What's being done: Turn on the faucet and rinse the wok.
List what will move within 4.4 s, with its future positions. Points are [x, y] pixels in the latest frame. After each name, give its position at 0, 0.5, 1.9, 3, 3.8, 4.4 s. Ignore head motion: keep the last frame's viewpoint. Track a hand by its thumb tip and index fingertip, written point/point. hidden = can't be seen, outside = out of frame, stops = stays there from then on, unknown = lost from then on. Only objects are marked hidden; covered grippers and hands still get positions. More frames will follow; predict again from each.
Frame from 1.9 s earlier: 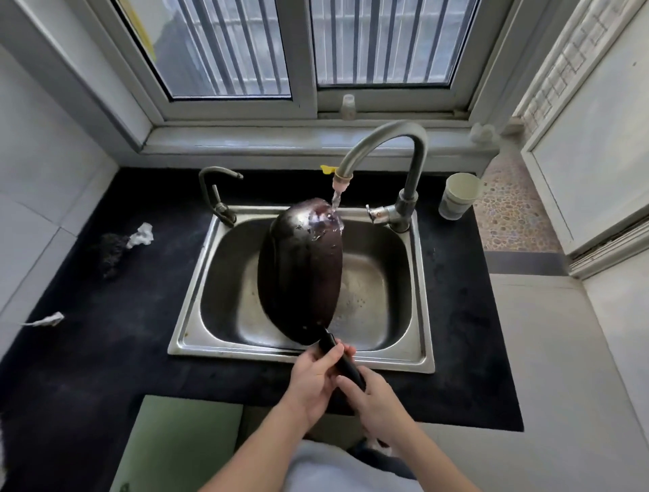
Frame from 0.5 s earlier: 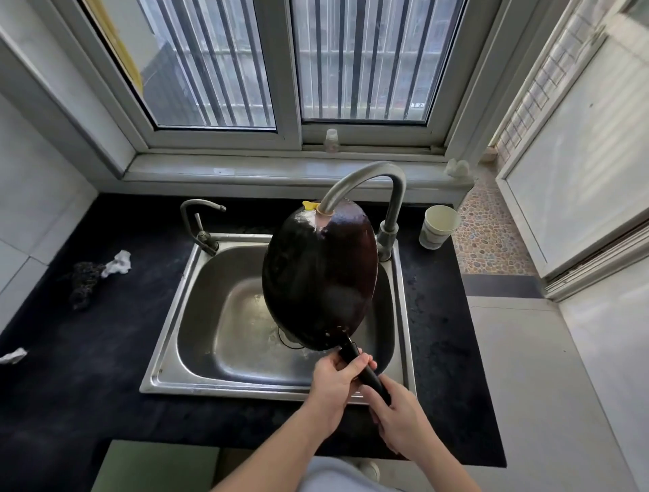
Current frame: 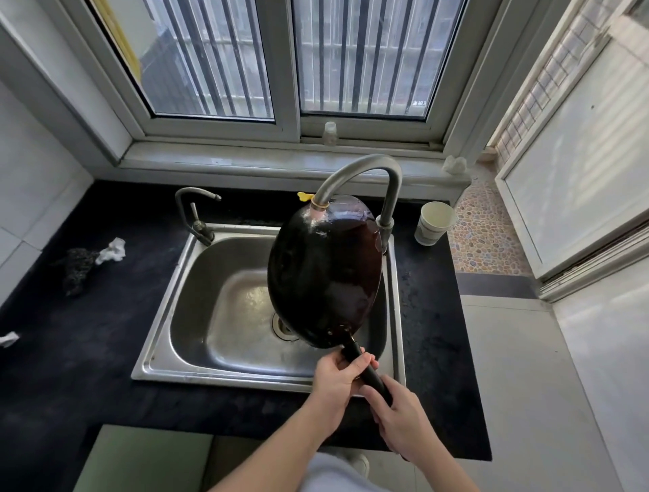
dark wok with black handle: [324, 270] [267, 291] [290, 308] [319, 305] [253, 300] [241, 305]
left hand: [369, 360]/[367, 357] [310, 376]/[310, 367] [323, 409]/[325, 399] [364, 390]/[363, 383] [294, 381]/[299, 385] [273, 397]/[284, 396]
right hand: [362, 389]/[366, 401] [298, 418]/[301, 415] [294, 431]/[295, 432] [337, 424]/[340, 419] [273, 404]/[291, 394] [253, 417]/[253, 440]

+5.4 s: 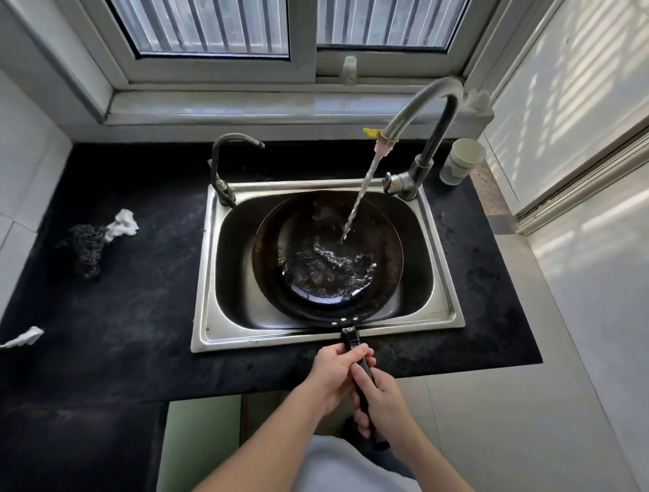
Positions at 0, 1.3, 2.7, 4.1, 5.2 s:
dark wok with black handle: [328, 258] [340, 260] [330, 257] [308, 255] [333, 250]
left hand: [366, 348]/[372, 356] [369, 340]/[372, 340] [364, 350]/[371, 353] [371, 340]/[378, 344] [387, 337]/[391, 344]
right hand: [353, 369]/[355, 396] [401, 214]/[399, 173] [350, 365]/[349, 391] [363, 364]/[373, 391] [376, 358]/[381, 380]

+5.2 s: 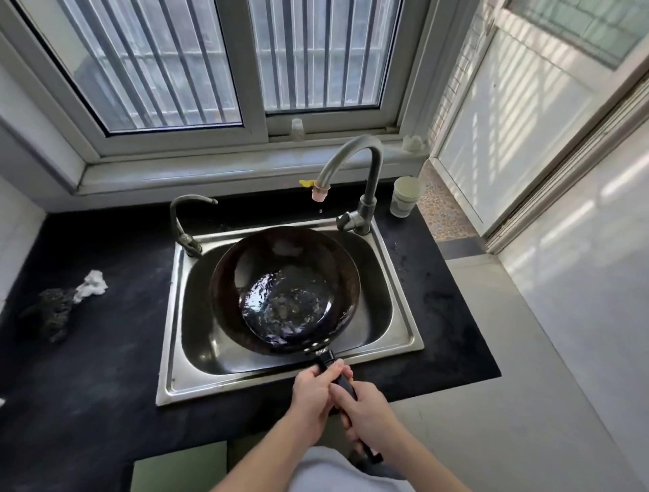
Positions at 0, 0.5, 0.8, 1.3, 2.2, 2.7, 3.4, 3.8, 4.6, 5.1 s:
dark wok with black handle: [285, 289] [262, 296] [279, 300] [273, 294] [284, 300] [276, 302] [260, 301] [260, 299] [276, 302] [276, 308]
left hand: [343, 367]/[347, 373] [320, 373]/[327, 382] [336, 379]/[342, 386] [339, 365]/[343, 365] [351, 362]/[354, 360] [341, 375]/[341, 370] [327, 374]/[327, 369] [326, 360]/[333, 362] [337, 365]/[341, 364] [338, 372]/[341, 371]
right hand: [331, 389]/[336, 410] [308, 398]/[313, 419] [324, 405]/[332, 428] [328, 389]/[340, 410] [345, 397]/[361, 409] [331, 401]/[337, 379] [318, 397]/[327, 396] [323, 385]/[333, 395] [338, 383]/[350, 403] [340, 392]/[350, 417]

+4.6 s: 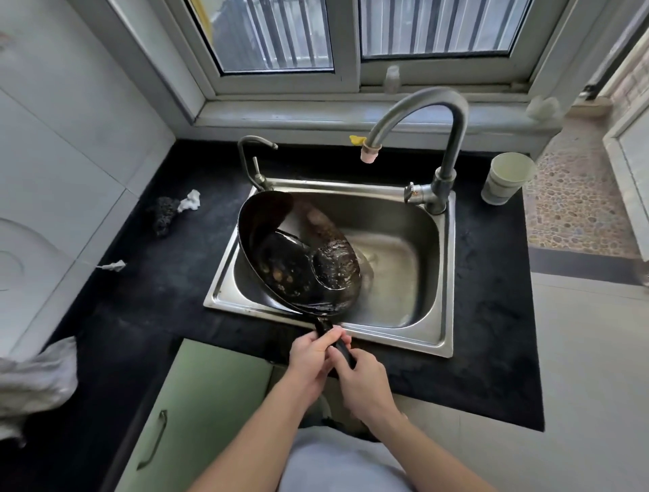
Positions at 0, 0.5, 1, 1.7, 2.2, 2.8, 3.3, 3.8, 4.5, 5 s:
dark wok with black handle: [298, 255] [294, 259] [285, 257] [282, 252] [288, 247] [289, 246] [284, 248] [276, 253] [290, 253] [278, 255]
left hand: [340, 333]/[344, 333] [336, 340]/[340, 339] [331, 340]/[332, 341] [329, 335]/[328, 344] [338, 329]/[332, 343] [337, 326]/[329, 343] [330, 330]/[325, 345] [307, 343]/[306, 348] [293, 351]/[302, 353] [294, 346]/[304, 350]
right hand: [330, 349]/[335, 371] [327, 357]/[329, 383] [323, 358]/[325, 386] [319, 354]/[321, 379] [328, 345]/[324, 375] [327, 342]/[323, 371] [323, 343]/[315, 373] [289, 359]/[288, 383] [261, 379]/[261, 393] [269, 364]/[263, 387]

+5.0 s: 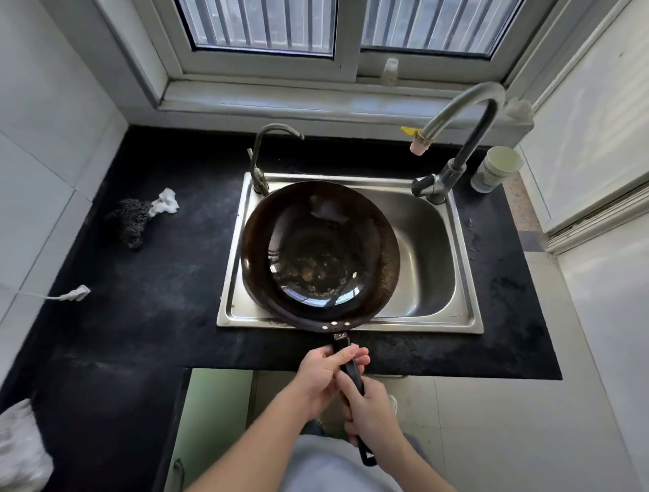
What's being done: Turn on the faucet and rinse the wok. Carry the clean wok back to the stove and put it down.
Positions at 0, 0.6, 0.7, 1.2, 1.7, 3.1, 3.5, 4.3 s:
dark wok with black handle: [319, 256] [299, 270] [286, 293] outside hidden hidden hidden hidden
left hand: [356, 351]/[362, 352] [368, 342]/[376, 341] [369, 356]/[376, 354] outside outside unknown
right hand: [338, 375]/[340, 401] [371, 382]/[400, 405] [376, 399]/[410, 419] outside outside unknown

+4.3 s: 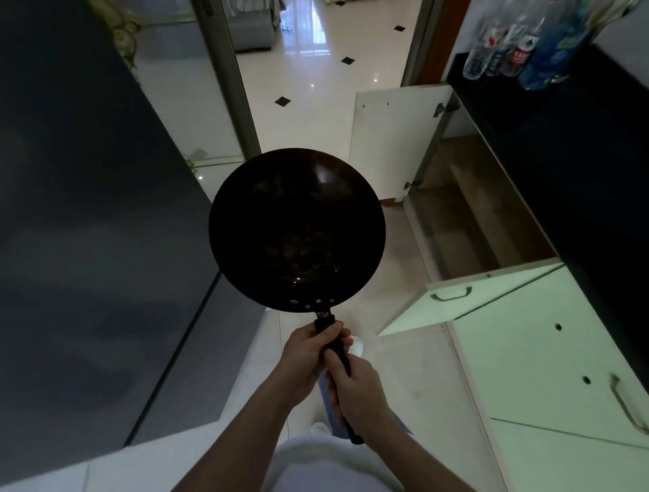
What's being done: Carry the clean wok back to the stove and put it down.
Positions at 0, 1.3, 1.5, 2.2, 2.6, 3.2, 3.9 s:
dark wok with black handle: [297, 230] [500, 77] [536, 75] [627, 95] [642, 100] stops
left hand: [339, 328]/[347, 332] [471, 140]/[472, 145] [491, 131]/[490, 136] [560, 137]/[561, 135] [575, 140]/[578, 139] [578, 134]/[574, 144] [580, 130]/[574, 141]
right hand: [329, 354]/[329, 381] [455, 141]/[442, 151] [475, 129]/[460, 133] [538, 132]/[524, 130] [554, 134]/[542, 131] [561, 122]/[547, 120] [560, 119]/[549, 116]

